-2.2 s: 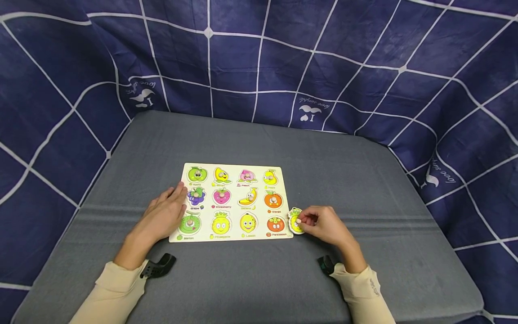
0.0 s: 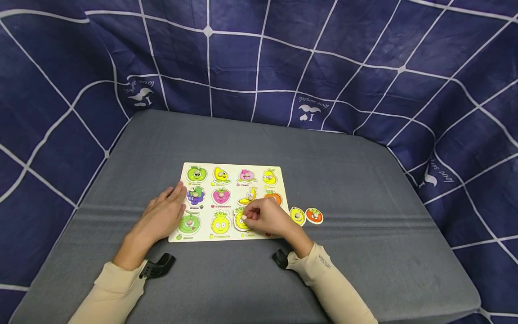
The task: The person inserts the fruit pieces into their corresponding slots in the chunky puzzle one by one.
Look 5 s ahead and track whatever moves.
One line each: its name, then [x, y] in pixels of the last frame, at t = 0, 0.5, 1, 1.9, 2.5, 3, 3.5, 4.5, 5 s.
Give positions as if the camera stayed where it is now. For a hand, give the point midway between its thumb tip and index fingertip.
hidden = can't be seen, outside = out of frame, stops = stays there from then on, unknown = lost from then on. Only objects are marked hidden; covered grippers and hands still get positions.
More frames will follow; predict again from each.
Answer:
yellow pineapple puzzle piece: [241, 220] [232, 221] [224, 222] stops

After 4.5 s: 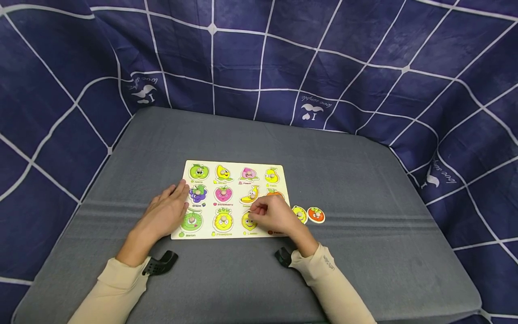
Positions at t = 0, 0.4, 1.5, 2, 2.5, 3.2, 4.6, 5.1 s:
yellow lemon puzzle piece: [299, 214] [299, 214] hidden [299, 215] [299, 214] [298, 214] [297, 214] [289, 217]
right hand: [247, 217] [257, 217] [285, 213] [296, 213] [299, 216] [299, 218] [296, 218] [288, 220]

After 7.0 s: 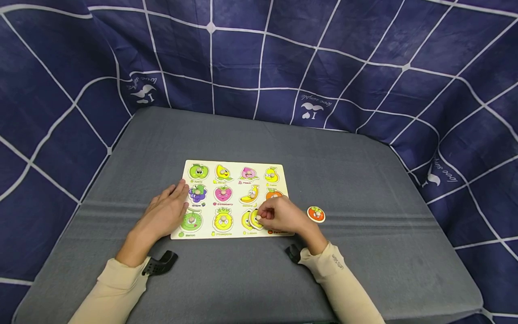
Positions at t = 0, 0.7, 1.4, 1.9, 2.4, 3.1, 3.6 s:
right hand: [256, 222] [248, 223] [247, 223] [247, 223] [250, 222] [263, 220] [271, 217]

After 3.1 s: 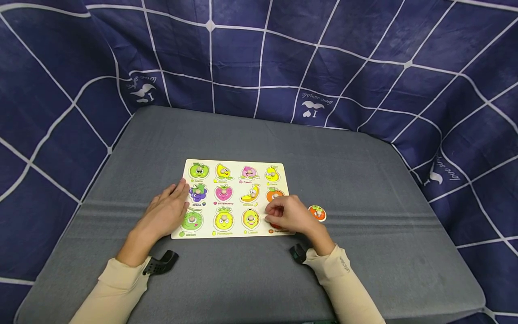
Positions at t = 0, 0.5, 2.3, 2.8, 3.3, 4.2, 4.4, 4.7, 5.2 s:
red-orange persimmon puzzle piece: [317, 213] [317, 213] [317, 213] [317, 213] [317, 213] [314, 213] [311, 213] [307, 213] [301, 214]
right hand: [263, 220] [272, 217] [316, 213] [319, 216] [318, 217] [315, 216] [312, 216] [308, 216] [300, 217]

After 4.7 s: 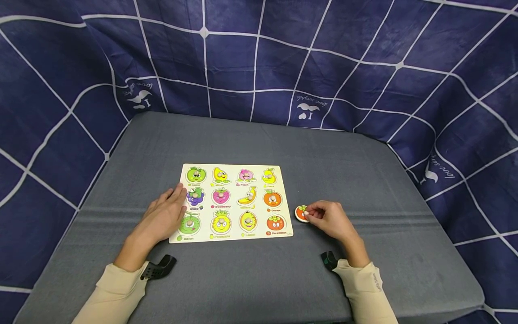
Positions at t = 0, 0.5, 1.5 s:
red-orange persimmon puzzle piece: [303, 213] [297, 214] [279, 220]
right hand: [304, 217] [297, 217] [280, 222]

